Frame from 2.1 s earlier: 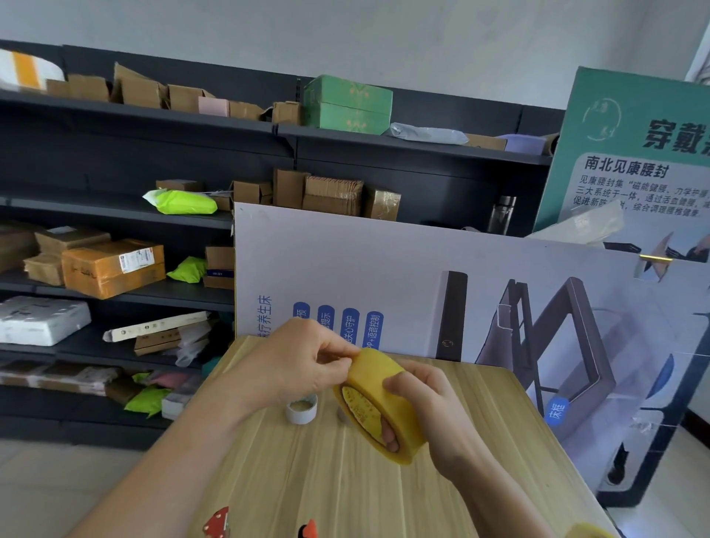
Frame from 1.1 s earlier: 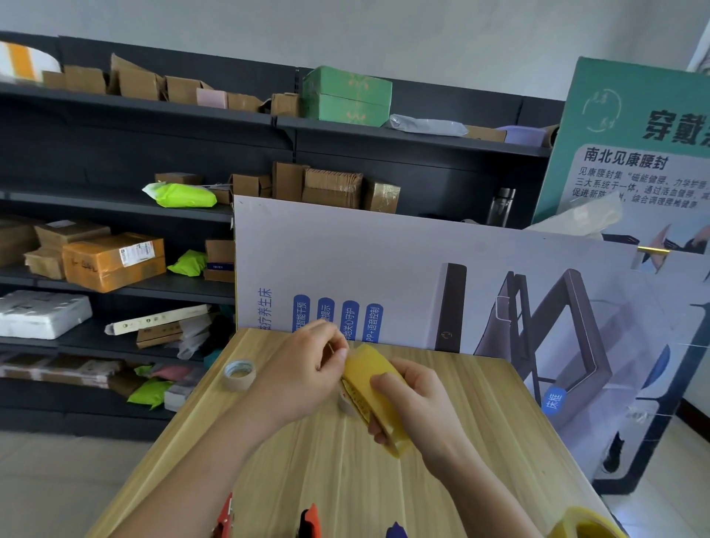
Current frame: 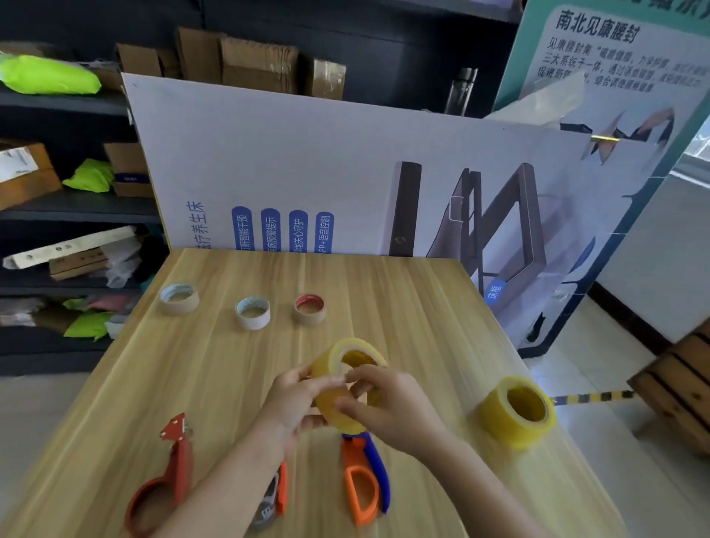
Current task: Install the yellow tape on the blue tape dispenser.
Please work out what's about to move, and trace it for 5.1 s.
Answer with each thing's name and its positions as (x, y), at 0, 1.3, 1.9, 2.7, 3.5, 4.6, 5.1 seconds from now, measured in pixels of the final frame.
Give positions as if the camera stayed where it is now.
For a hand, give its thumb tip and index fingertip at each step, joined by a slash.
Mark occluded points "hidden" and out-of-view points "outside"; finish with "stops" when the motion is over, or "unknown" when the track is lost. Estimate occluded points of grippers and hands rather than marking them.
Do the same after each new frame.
yellow tape roll: (348, 384) (360, 485) (366, 481) (343, 419) (350, 341) (359, 334) (346, 340)
blue and orange tape dispenser: (365, 475) (366, 423) (369, 422) (364, 357) (391, 266) hidden hidden
left hand: (347, 380)/(345, 369) (348, 465)/(353, 446) (353, 459)/(346, 444) (328, 380)/(352, 398) (341, 321)/(359, 321) (346, 291)/(349, 283) (329, 277)/(320, 281)
right hand: (335, 397)/(341, 383) (388, 440)/(374, 441) (383, 445)/(374, 432) (358, 409)/(361, 398) (351, 330)/(341, 324) (340, 317)/(334, 320) (317, 335)/(326, 335)

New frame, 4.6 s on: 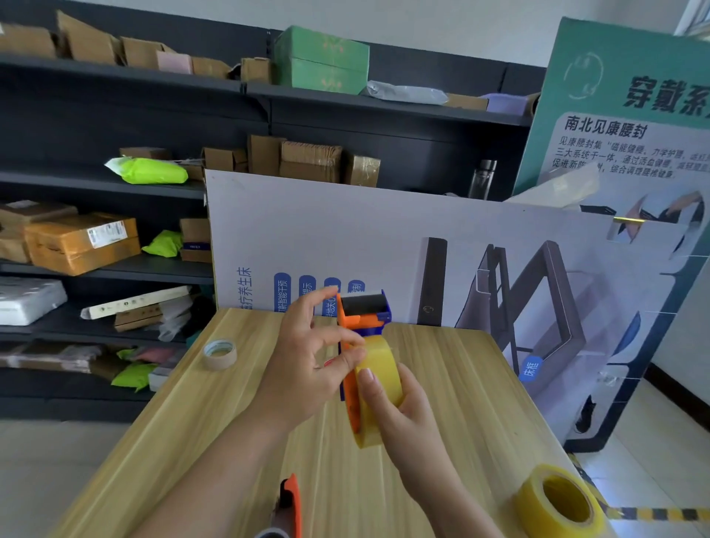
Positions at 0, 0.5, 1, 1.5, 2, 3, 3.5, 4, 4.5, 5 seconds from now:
yellow tape roll: (376, 390) (364, 395) (354, 391) (338, 388) (341, 396) (334, 420) (336, 417) (348, 411) (354, 403) (381, 373)
blue and orange tape dispenser: (359, 346) (352, 349) (342, 349) (324, 348) (321, 357) (306, 384) (308, 381) (320, 378) (332, 375) (365, 342)
left hand: (367, 351)/(369, 345) (353, 338)/(345, 341) (327, 308)/(319, 319) (308, 279)/(300, 291) (297, 276)/(296, 287) (269, 241)/(269, 254) (251, 228)/(250, 240) (242, 221)/(241, 230) (244, 261)/(246, 269) (320, 372)/(321, 371)
right hand: (359, 372)/(355, 378) (339, 386)/(348, 390) (333, 392)/(343, 394) (326, 414)/(327, 392) (327, 390)/(328, 387) (321, 369)/(318, 400) (323, 381)/(321, 400) (336, 382)/(335, 397) (368, 379)/(364, 376) (399, 341)/(382, 345)

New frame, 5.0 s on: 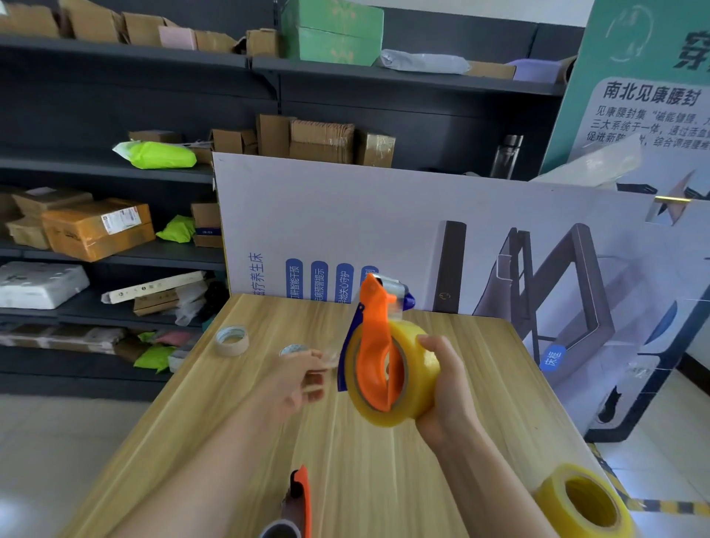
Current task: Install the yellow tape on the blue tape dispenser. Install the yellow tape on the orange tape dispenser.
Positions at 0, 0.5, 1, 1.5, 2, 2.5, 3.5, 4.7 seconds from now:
yellow tape roll: (392, 373) (393, 375) (388, 401) (414, 493) outside outside outside hidden
blue and orange tape dispenser: (375, 338) (375, 346) (362, 377) (416, 497) outside outside outside hidden
left hand: (328, 367)/(329, 366) (359, 388)/(374, 400) (369, 423)/(371, 437) (399, 526)/outside outside outside outside (577, 486)/(557, 465)
right hand: (411, 339)/(394, 342) (407, 335)/(396, 344) (409, 352)/(395, 372) (410, 460)/(405, 468) outside outside outside (603, 506)/(612, 501)

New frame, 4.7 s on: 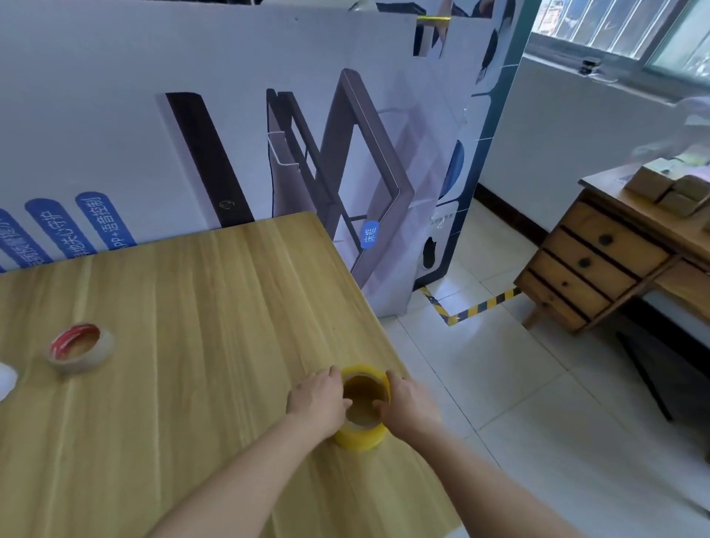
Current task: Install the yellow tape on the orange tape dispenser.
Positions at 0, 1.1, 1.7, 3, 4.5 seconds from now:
yellow tape roll: (362, 402) outside outside hidden hidden
left hand: (349, 392)/(335, 375) outside unknown
right hand: (375, 398)/(387, 384) (6, 343)/(16, 330) outside unknown

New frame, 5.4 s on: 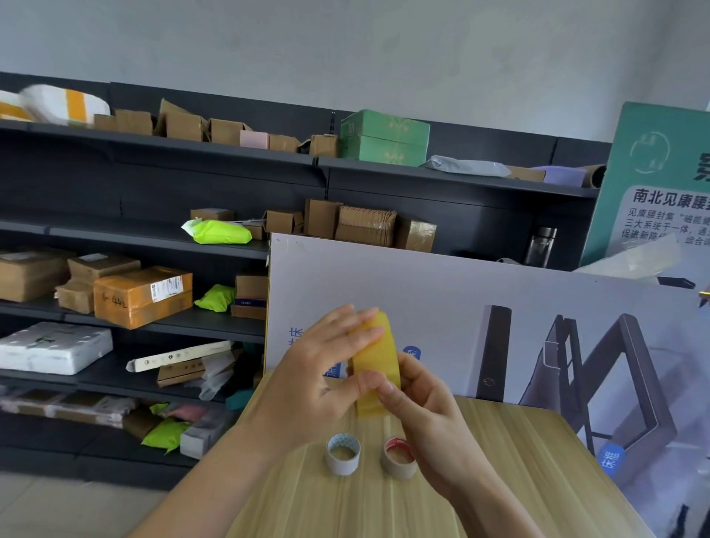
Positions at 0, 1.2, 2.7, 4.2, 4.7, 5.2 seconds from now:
yellow tape roll: (374, 363) (380, 413) (391, 394) (402, 402) (387, 440) outside
left hand: (386, 369)/(387, 321) (402, 376)/(404, 363) (366, 362)/(369, 363) (359, 374)/(360, 385) (351, 387)/(383, 367) (366, 467)/(376, 479)
right hand: (376, 380)/(361, 357) (426, 414)/(380, 396) (376, 407)/(385, 388) (382, 421)/(392, 398) (394, 408)/(375, 409) (386, 471)/(379, 484)

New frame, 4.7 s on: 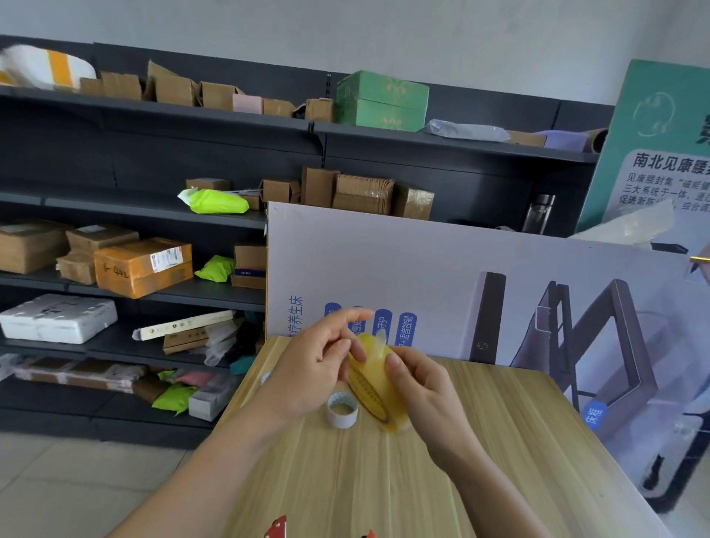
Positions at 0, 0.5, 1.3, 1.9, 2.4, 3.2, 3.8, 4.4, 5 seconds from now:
yellow tape roll: (379, 383) (375, 468) outside outside outside outside (342, 474) (356, 418) (347, 413)
orange and grey tape dispenser: (368, 534) (368, 534) (368, 534) outside outside outside (360, 472) (341, 378) (339, 360)
left hand: (346, 337)/(376, 318) (361, 410)/(370, 418) outside outside outside outside (326, 424)/(365, 455) (323, 350)/(336, 343) (317, 324)/(330, 314)
right hand: (386, 356)/(369, 357) (379, 412)/(373, 424) outside outside outside outside (346, 495)/(341, 486) (358, 404)/(344, 406) (337, 419)/(337, 394)

